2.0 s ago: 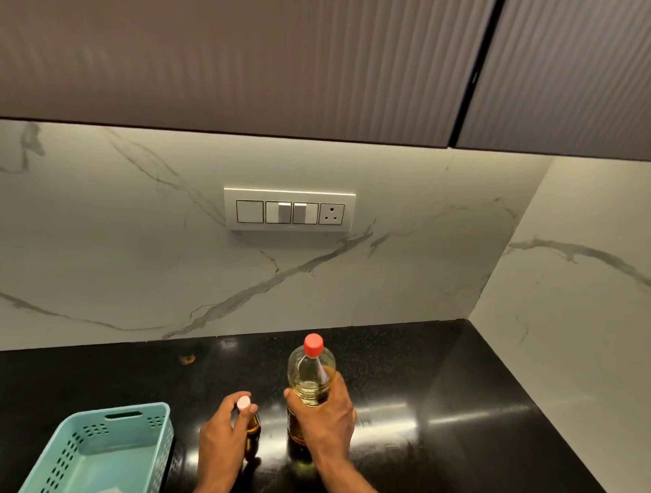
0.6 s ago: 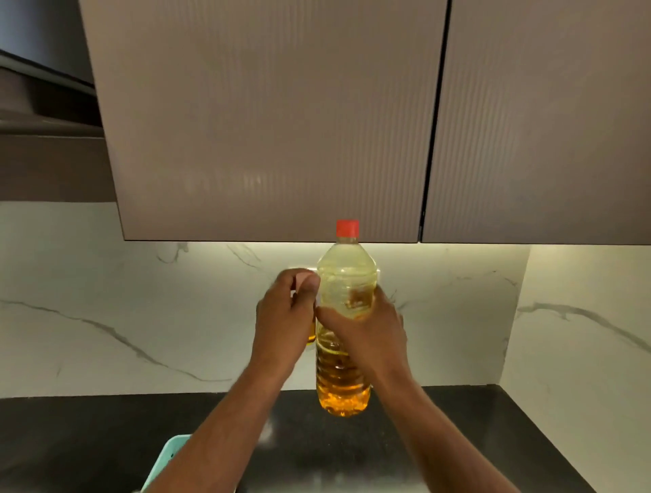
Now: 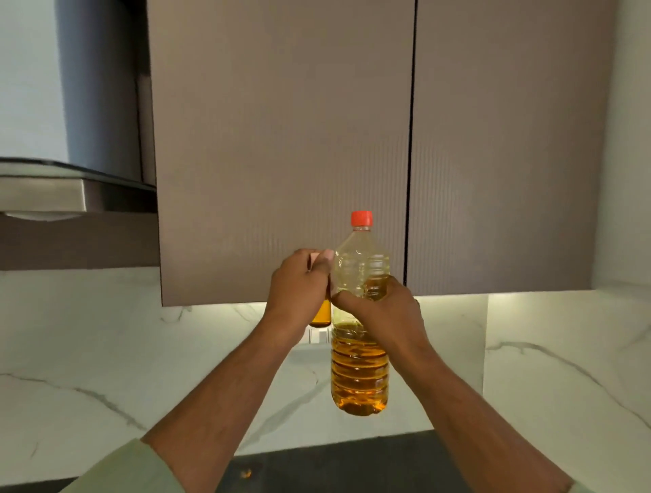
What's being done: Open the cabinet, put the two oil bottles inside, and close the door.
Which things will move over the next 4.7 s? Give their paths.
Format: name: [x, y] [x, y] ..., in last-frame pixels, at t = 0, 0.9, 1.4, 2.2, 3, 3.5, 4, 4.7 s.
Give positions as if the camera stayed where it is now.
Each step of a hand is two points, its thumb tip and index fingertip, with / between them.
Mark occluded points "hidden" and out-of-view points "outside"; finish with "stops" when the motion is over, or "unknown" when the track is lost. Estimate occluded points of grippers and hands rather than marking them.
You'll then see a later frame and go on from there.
large oil bottle with red cap: [360, 317] [413, 288] [403, 304] [412, 311] [488, 319] [548, 393] [402, 402] [372, 271]
small oil bottle with pink cap: [321, 308] [340, 315] [350, 312] [349, 319] [379, 443] [349, 440] [294, 434] [304, 301]
brown ribbed cabinet door: [283, 147] [283, 147] [292, 135] [288, 131] [292, 149] [193, 170] [87, 192] [89, 169]
left hand: [324, 247]/[331, 258] [342, 274]/[333, 285] [332, 276]/[342, 285] [332, 289]/[334, 291] [384, 396]/[363, 371] unknown
right hand: [331, 288]/[354, 280] [387, 266]/[399, 261] [379, 284]/[387, 277] [386, 292]/[394, 286] [451, 296]/[445, 276] [519, 407]/[446, 347] [370, 397]/[312, 344] [342, 252]/[350, 240]

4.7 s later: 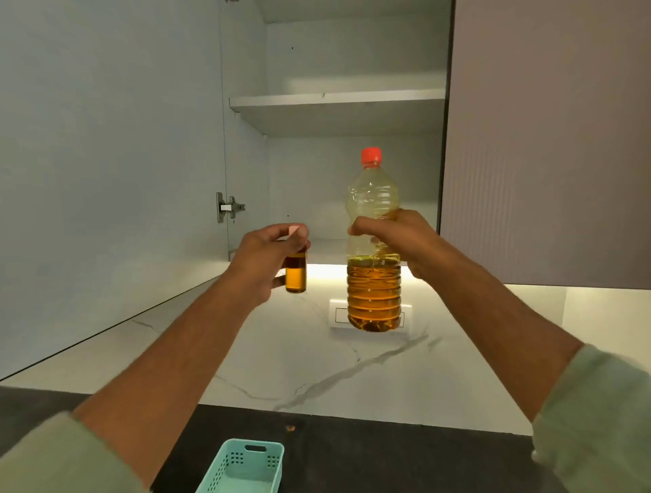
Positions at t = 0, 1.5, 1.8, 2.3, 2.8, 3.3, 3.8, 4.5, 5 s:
large oil bottle with red cap: [373, 246] [349, 190] stops
small oil bottle with pink cap: [296, 266] [314, 217] [314, 223] [314, 227] [316, 227] [316, 227] [316, 227] hidden hidden
brown ribbed cabinet door: [110, 163] [110, 163] [110, 163] [110, 163] [110, 163] [110, 163] [110, 163] [110, 163] [16, 61]
left hand: [305, 229]/[302, 228] [324, 198]/[318, 201] [325, 204]/[319, 206] [326, 212]/[318, 210] [314, 204]/[296, 196] [298, 238]/[289, 225] [275, 286]/[259, 267] [77, 219]/[60, 180] [25, 268]/[12, 227]
right hand: [348, 228]/[361, 218] [336, 177]/[363, 173] [335, 186]/[361, 182] [333, 193]/[359, 189] [338, 195]/[365, 191] [344, 212]/[368, 209] [338, 248]/[370, 234] [242, 215]/[297, 181] [147, 226]/[240, 181]

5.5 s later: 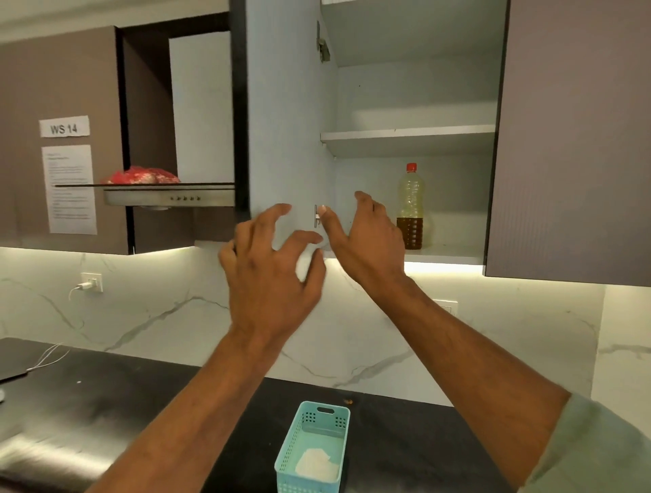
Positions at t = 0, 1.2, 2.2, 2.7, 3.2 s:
brown ribbed cabinet door: [280, 127] [396, 161] [388, 185] [385, 250] hidden
left hand: [319, 255]/[310, 237] [499, 288]/[486, 237] [454, 257]/[457, 220] unknown
right hand: [324, 206]/[355, 192] [498, 205]/[512, 181] [480, 218]/[491, 192] [478, 226]/[472, 229] [439, 304]/[439, 290]

